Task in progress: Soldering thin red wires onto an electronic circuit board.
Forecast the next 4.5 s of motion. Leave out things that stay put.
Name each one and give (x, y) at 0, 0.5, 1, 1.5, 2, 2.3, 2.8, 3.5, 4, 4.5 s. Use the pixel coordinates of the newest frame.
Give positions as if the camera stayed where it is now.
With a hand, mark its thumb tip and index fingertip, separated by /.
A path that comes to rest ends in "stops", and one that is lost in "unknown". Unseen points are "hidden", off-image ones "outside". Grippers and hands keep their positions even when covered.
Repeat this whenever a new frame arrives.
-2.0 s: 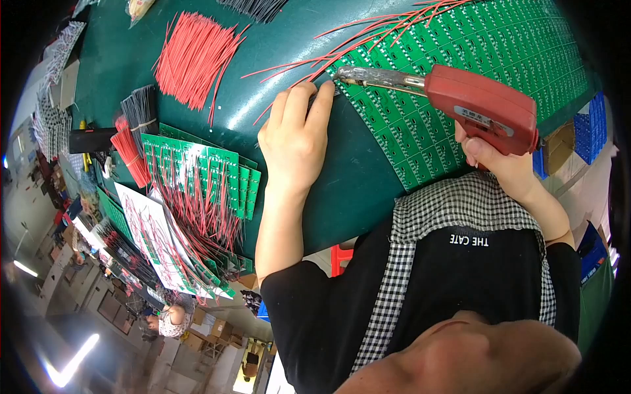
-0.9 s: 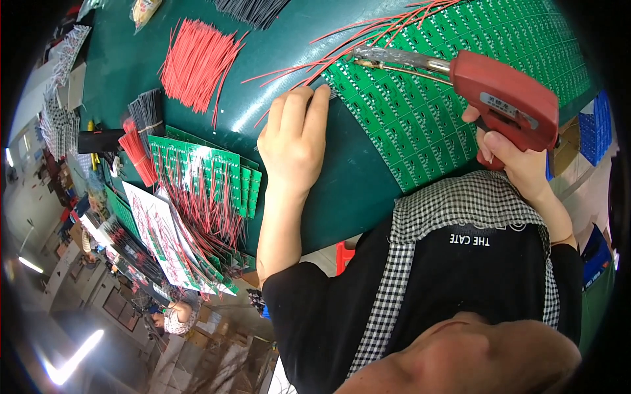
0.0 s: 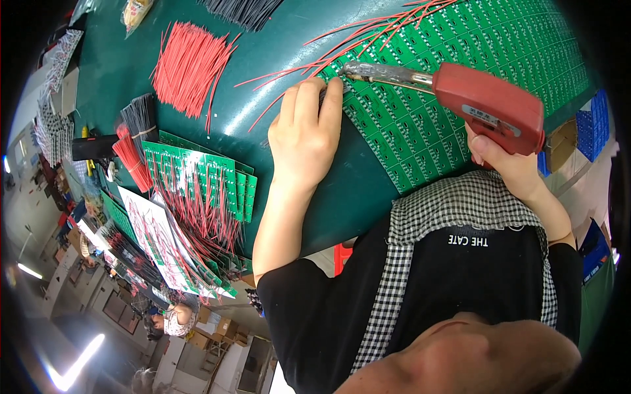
red soldering gun: (485, 105) (502, 112) (502, 109) (501, 110) (495, 113) (514, 115) (514, 113) (509, 109) (523, 114) (550, 130)
small bunch of black wires: (322, 97) (326, 96) (336, 88) (339, 85) (341, 85) (340, 85) (342, 82) hidden hidden (321, 86)
left hand: (328, 103)/(334, 80) (328, 103)/(333, 81) (340, 94)/(346, 72) (343, 91)/(346, 69) (343, 91)/(346, 69) (341, 91)/(344, 69) (342, 85)/(344, 65) (356, 81)/(362, 60) (354, 82)/(358, 60) (351, 85)/(358, 63)
right hand: (474, 136)/(469, 123) (485, 149)/(479, 101) (485, 142)/(480, 110) (484, 143)/(483, 120) (481, 145)/(476, 122) (490, 152)/(479, 107) (494, 144)/(486, 110) (494, 138)/(488, 114) (504, 150)/(500, 105) (525, 165)/(514, 116)

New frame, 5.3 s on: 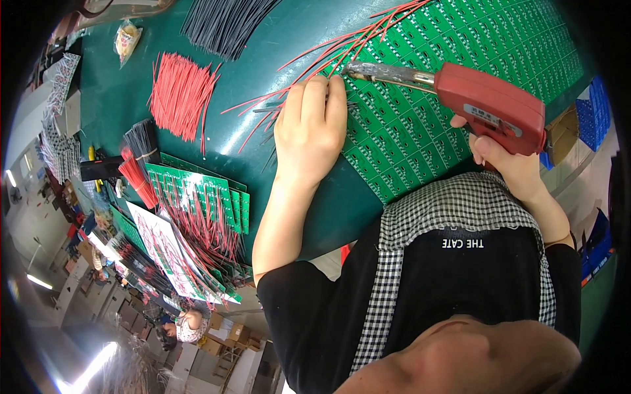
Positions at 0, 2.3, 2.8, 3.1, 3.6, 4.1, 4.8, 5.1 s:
red soldering gun: (488, 106) (520, 120) (522, 108) (511, 103) (510, 111) (521, 102) (506, 103) (520, 102)
small bunch of black wires: (298, 107) (305, 95) (309, 81) (317, 76) (311, 81) (312, 72) stops
left hand: (330, 100)/(332, 79) (343, 91)/(344, 69) (351, 82)/(356, 62) (356, 79)/(361, 55) (353, 82)/(357, 58) (359, 71)/(364, 48) stops
right hand: (473, 140)/(465, 102) (497, 156)/(492, 106) (505, 135)/(498, 100) (494, 132)/(487, 107) (493, 140)/(485, 100) (508, 129)/(498, 96) (493, 133)/(484, 106) (504, 132)/(497, 93)

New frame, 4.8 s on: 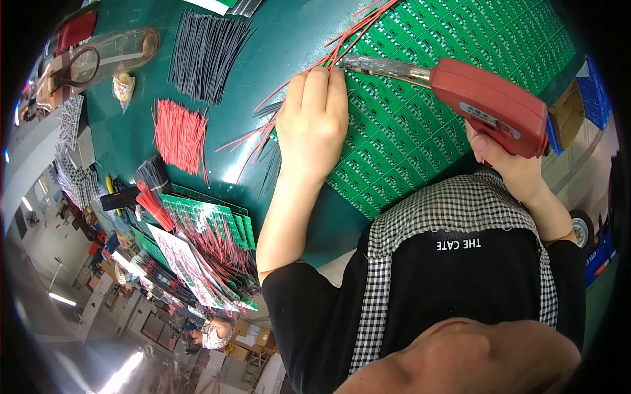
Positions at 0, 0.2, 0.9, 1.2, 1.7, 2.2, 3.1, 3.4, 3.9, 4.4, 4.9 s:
red soldering gun: (487, 104) (501, 103) (488, 105) (493, 103) (523, 108) (538, 113) (493, 166) (508, 110) (507, 137) (515, 159) (522, 122)
small bunch of black wires: (286, 104) (288, 102) (287, 101) (280, 103) (316, 85) (191, 134) (437, 170) (466, 158) (447, 182) (444, 152) hidden
left hand: (333, 93)/(333, 72) (334, 92)/(334, 69) (335, 93)/(337, 70) (330, 92)/(329, 71) (326, 85)/(324, 74) (152, 144)/(168, 123) (461, 153)/(470, 171) (477, 147)/(477, 150) (477, 157)/(476, 159) (451, 147)/(454, 147) (346, 114)/(350, 96)
right hand: (474, 139)/(466, 111) (484, 138)/(475, 96) (476, 139)/(471, 110) (475, 139)/(467, 101) (507, 140)/(497, 92) (524, 139)/(517, 91) (491, 170)/(508, 119) (485, 158)/(491, 111) (497, 167)/(503, 100) (509, 162)/(521, 117) (508, 158)/(493, 109)

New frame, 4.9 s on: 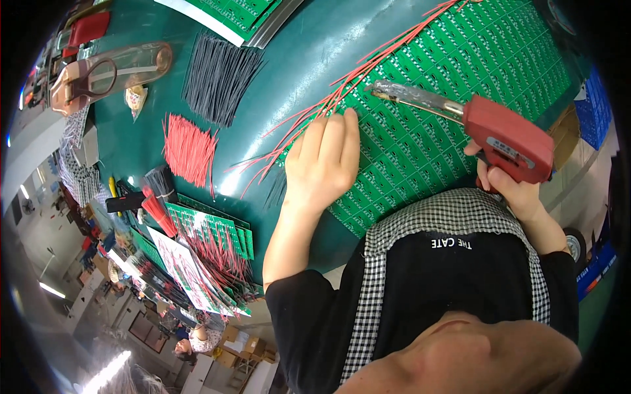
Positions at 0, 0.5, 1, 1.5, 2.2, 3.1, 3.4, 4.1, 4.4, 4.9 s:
red soldering gun: (507, 138) (501, 154) (494, 150) (497, 155) (497, 149) (504, 136) (502, 136) (503, 136) (503, 141) (522, 145)
left hand: (343, 132)/(347, 114) (345, 134)/(350, 116) (346, 130)/(351, 109) (345, 128)/(351, 106) (345, 127)/(351, 106) (355, 114)/(358, 95) (354, 112)/(358, 91) (354, 111)/(358, 91) (356, 110)/(359, 89) (357, 106)/(359, 89)
right hand: (492, 172)/(480, 127) (478, 188)/(474, 148) (471, 185)/(469, 158) (470, 190)/(466, 151) (472, 185)/(469, 142) (485, 166)/(482, 135) (485, 166)/(479, 128) (487, 167)/(480, 121) (485, 172)/(482, 122) (491, 169)/(489, 136)

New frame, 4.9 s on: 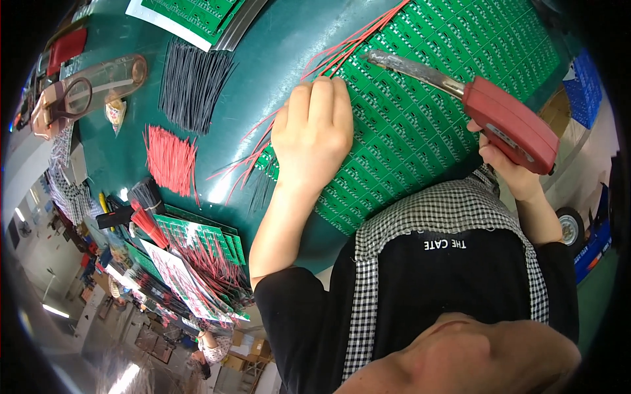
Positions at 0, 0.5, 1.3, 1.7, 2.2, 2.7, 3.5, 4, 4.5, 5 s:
red soldering gun: (510, 124) (496, 112) (504, 105) (498, 105) (495, 103) (497, 103) (493, 101) (505, 98) (494, 98) (523, 95)
left hand: (334, 101)/(335, 83) (345, 91)/(349, 69) stops
right hand: (480, 152)/(475, 118) (475, 145)/(474, 112) (486, 138)/(483, 99) (484, 138)/(478, 103) (479, 138)/(477, 101) (485, 136)/(478, 101) (483, 134)/(475, 99) (492, 128)/(483, 98) (483, 126)/(475, 96) (512, 120)/(504, 87)

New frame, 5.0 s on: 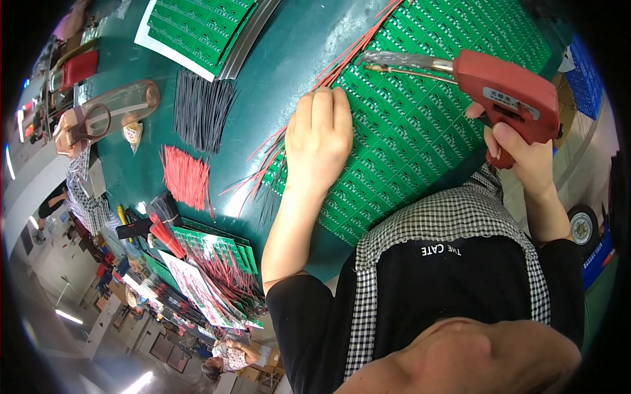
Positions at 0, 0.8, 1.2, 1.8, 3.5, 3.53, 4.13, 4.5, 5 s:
red soldering gun: (506, 96) (469, 110) (476, 110) (497, 107) (482, 114) (481, 114) (482, 118) (491, 111) (483, 114)
left hand: (336, 111)/(336, 90) (332, 122)/(333, 104) (334, 124)/(334, 106) (332, 126)/(334, 107) (344, 117)/(346, 98) stops
right hand: (496, 122)/(487, 90) (459, 143)/(456, 120) (465, 141)/(458, 112) (485, 139)/(476, 102) (468, 147)/(467, 123) (468, 147)/(466, 123) (468, 152)/(466, 120) (481, 144)/(473, 111) (471, 146)/(465, 113)

